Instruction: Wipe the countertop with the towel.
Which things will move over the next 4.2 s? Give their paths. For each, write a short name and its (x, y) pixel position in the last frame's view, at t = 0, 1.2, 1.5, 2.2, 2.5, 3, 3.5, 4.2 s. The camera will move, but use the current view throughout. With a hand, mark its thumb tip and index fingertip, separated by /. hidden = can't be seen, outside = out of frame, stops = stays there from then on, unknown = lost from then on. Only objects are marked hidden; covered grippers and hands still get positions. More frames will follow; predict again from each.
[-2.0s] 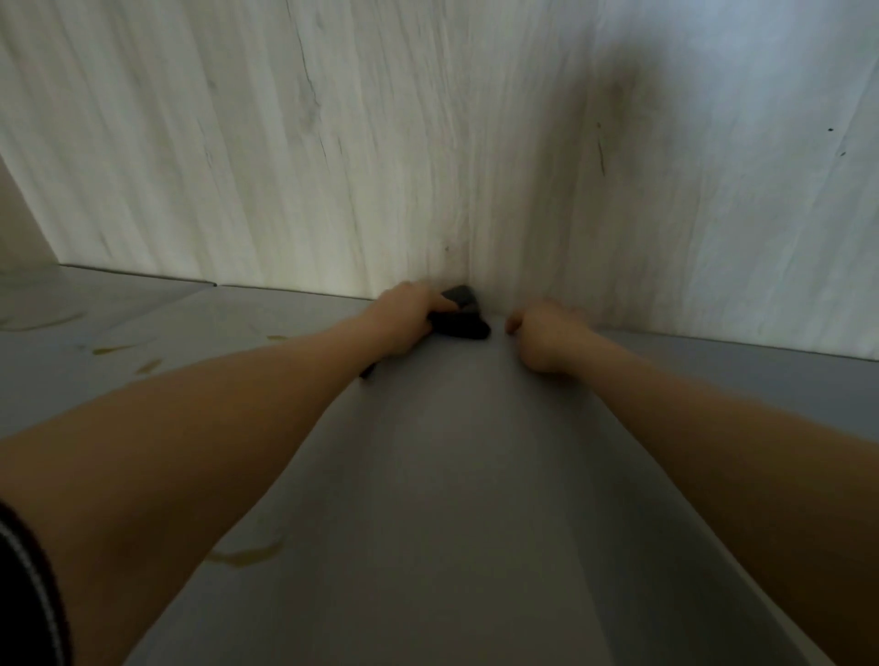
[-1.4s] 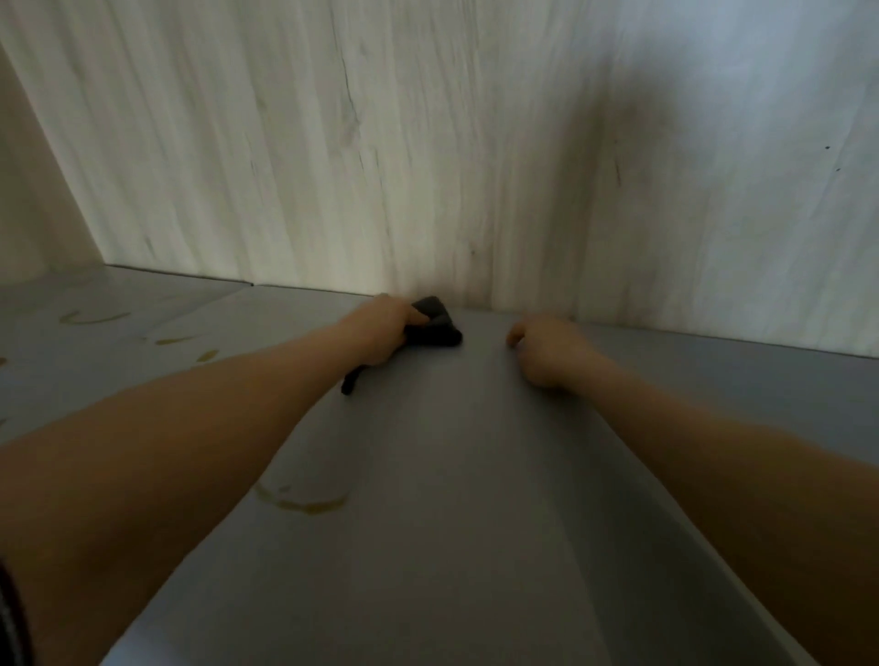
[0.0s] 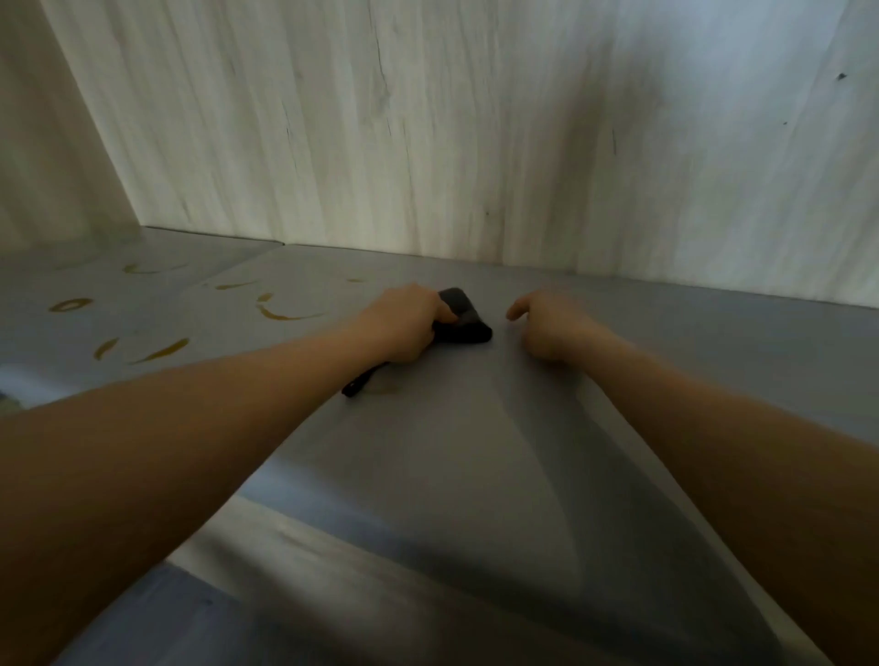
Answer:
dark grey towel: (457, 319) (404, 338) (394, 347) (425, 436) (295, 394) (380, 504) (569, 471) (309, 360)
left hand: (430, 321)/(458, 308) (369, 332)/(400, 314) (376, 350)/(393, 344) (408, 443)/(445, 433) (283, 406)/(317, 395) (364, 428)/(402, 408) (297, 430)/(323, 416) (272, 356)/(283, 349)
right hand: (531, 326)/(514, 313) (491, 344)/(476, 343) (493, 393)/(477, 380) (519, 448)/(503, 426) (527, 477)/(504, 450) (423, 440)/(438, 407) (464, 470)/(508, 425) (293, 391)/(291, 347)

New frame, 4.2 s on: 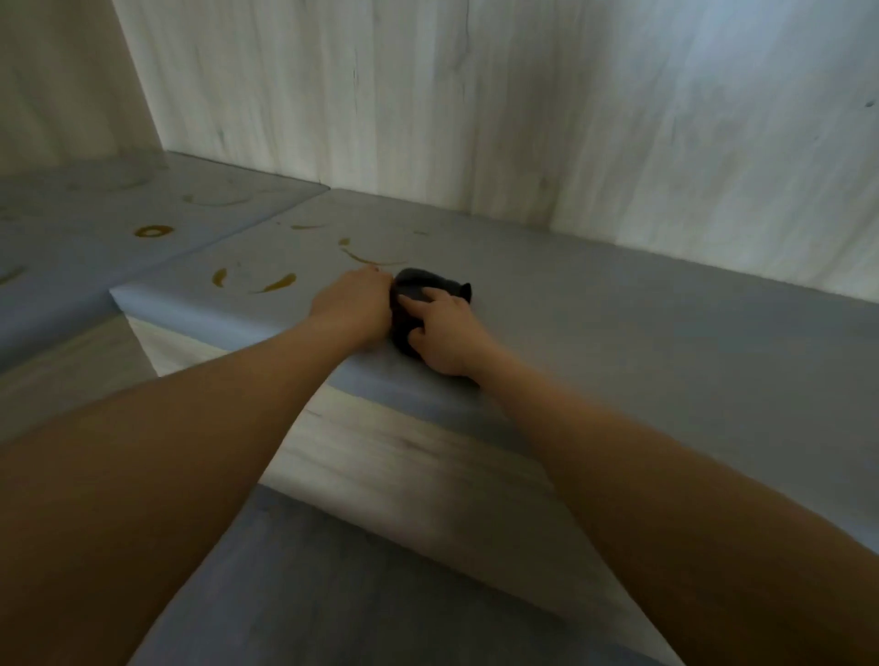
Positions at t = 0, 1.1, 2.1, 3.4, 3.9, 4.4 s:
dark grey towel: (423, 302) (431, 258) (455, 236) (491, 215) (492, 213) (503, 215)
left hand: (389, 296)/(389, 291) (375, 287)/(381, 285) (377, 229)/(390, 221) (396, 246)/(398, 232) (396, 248)/(404, 226) (388, 230)/(401, 214)
right hand: (414, 327)/(402, 290) (437, 286)/(411, 263) (440, 245)/(453, 224) (473, 225)/(481, 209) (482, 217)/(483, 210) (484, 225)/(495, 213)

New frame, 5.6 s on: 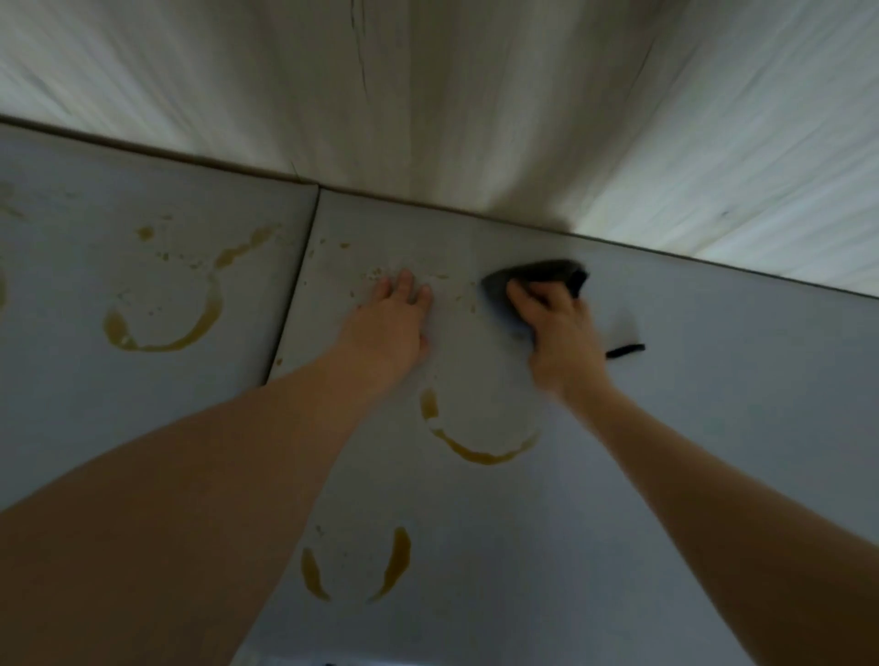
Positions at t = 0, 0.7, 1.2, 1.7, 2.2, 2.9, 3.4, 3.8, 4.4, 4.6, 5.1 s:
dark grey towel: (533, 287) (517, 284) (472, 231) (487, 230) (492, 255) (519, 256) (455, 274) (454, 253) (400, 213) (378, 206) (329, 262)
left hand: (421, 328)/(424, 275) (422, 334)/(425, 277) (422, 335)/(426, 276) (424, 334)/(425, 277) (424, 335)/(425, 276) (423, 332)/(427, 275) (408, 308)/(412, 273) (474, 275)/(464, 237) (403, 216)/(403, 184) (380, 220)/(376, 185) (341, 281)/(321, 243)
right hand: (537, 328)/(513, 272) (531, 320)/(507, 264) (475, 259)/(456, 209) (478, 255)/(468, 207) (482, 283)/(469, 236) (523, 288)/(512, 235) (436, 286)/(439, 237) (545, 283)/(529, 254) (509, 289)/(496, 269) (506, 301)/(494, 266) (504, 308)/(491, 267)

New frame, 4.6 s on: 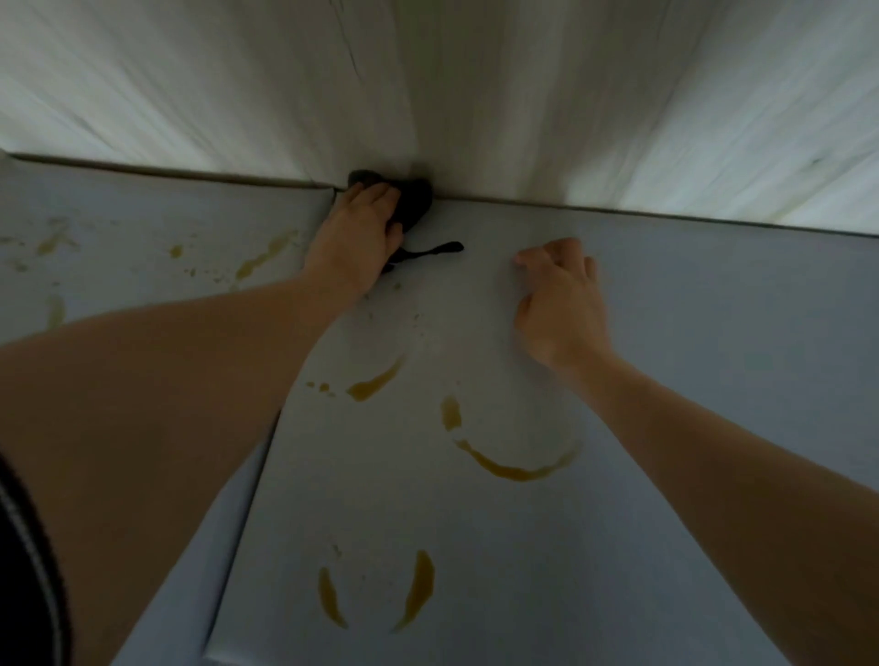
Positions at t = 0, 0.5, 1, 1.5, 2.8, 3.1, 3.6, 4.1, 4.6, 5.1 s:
dark grey towel: (393, 202) (344, 265) (450, 272) (462, 279) (478, 287) (575, 378) (613, 425) (595, 447) (547, 445) (515, 400)
left hand: (395, 216)/(390, 181) (356, 284)/(336, 247) (451, 295)/(459, 254) (465, 303)/(468, 257) (476, 317)/(485, 274) (538, 401)/(572, 375) (594, 446)/(632, 411) (574, 503)/(597, 464) (547, 482)/(555, 428) (514, 433)/(521, 380)
right hand: (536, 294)/(521, 255) (534, 301)/(518, 257) (544, 299)/(526, 265) (573, 335)/(556, 289) (643, 416)/(626, 361) (679, 459)/(672, 404) (691, 488)/(681, 427) (688, 509)/(676, 434) (675, 556)/(646, 482) (662, 541)/(630, 474)

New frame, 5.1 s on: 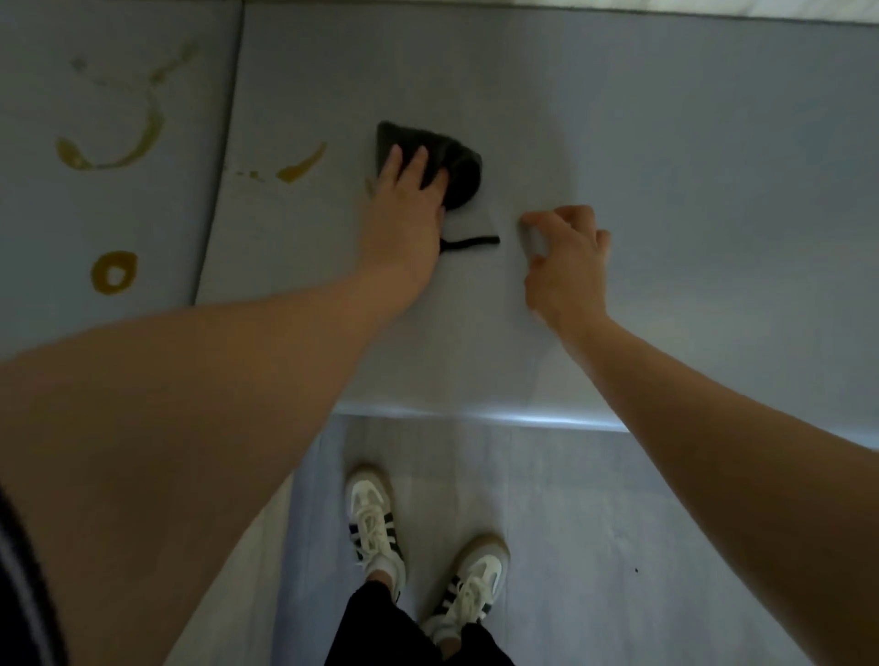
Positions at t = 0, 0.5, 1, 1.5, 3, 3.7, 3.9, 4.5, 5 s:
dark grey towel: (429, 166) (347, 108) (292, 95) (285, 125) (239, 257) (431, 260) (367, 212) (369, 258) (351, 273)
left hand: (429, 193)/(433, 151) (347, 134)/(349, 98) (293, 120)/(297, 83) (288, 143)/(289, 107) (251, 278)/(239, 237) (428, 291)/(443, 251) (366, 242)/(373, 203) (371, 290)/(374, 246) (353, 302)/(357, 262)
right hand: (553, 262)/(528, 219) (455, 204)/(445, 166) (397, 177)/(382, 145) (376, 170)/(363, 136) (441, 307)/(419, 264) (511, 316)/(492, 283) (527, 328)/(505, 287) (551, 373)/(525, 323) (549, 380)/(525, 323)

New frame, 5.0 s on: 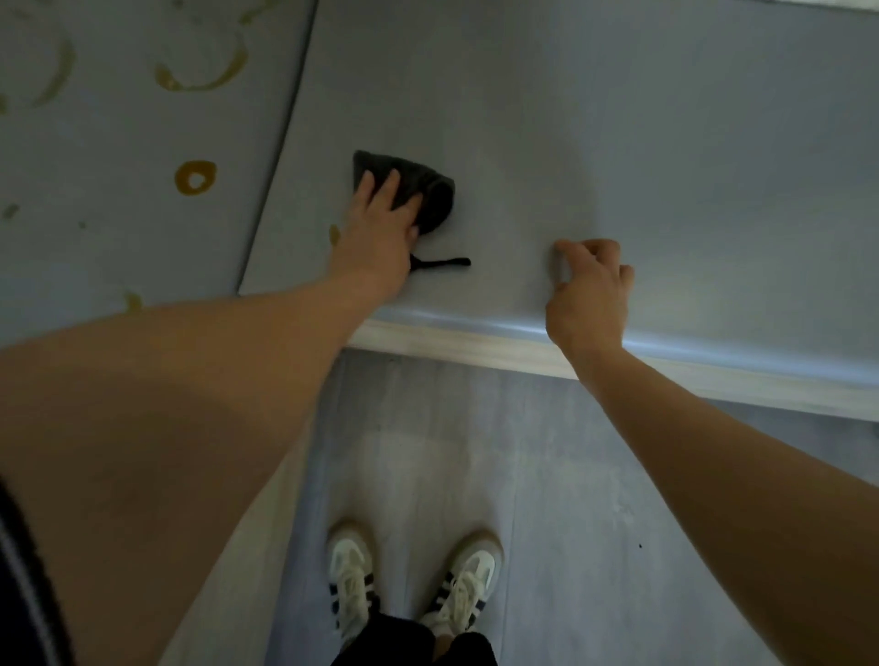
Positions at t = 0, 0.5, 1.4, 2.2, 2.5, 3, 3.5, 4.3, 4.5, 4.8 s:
dark grey towel: (405, 192) (422, 207) (359, 179) (286, 190) (312, 129) (285, 258) (601, 267) (645, 293) (557, 306) (556, 277)
left hand: (405, 218)/(410, 186) (422, 231)/(430, 198) (257, 272)/(261, 241) (197, 241)/(205, 207) (198, 244)/(209, 214) (199, 246)/(207, 213) (449, 291)/(470, 250) (512, 318)/(531, 278) (505, 311)/(524, 273) (415, 296)/(438, 262)
right hand: (581, 296)/(561, 247) (523, 282)/(511, 229) (326, 203)/(348, 156) (257, 228)/(271, 192) (283, 167)/(304, 153) (298, 319)/(279, 281) (575, 310)/(586, 254) (639, 340)/(646, 280) (560, 340)/(551, 285) (551, 323)/(546, 260)

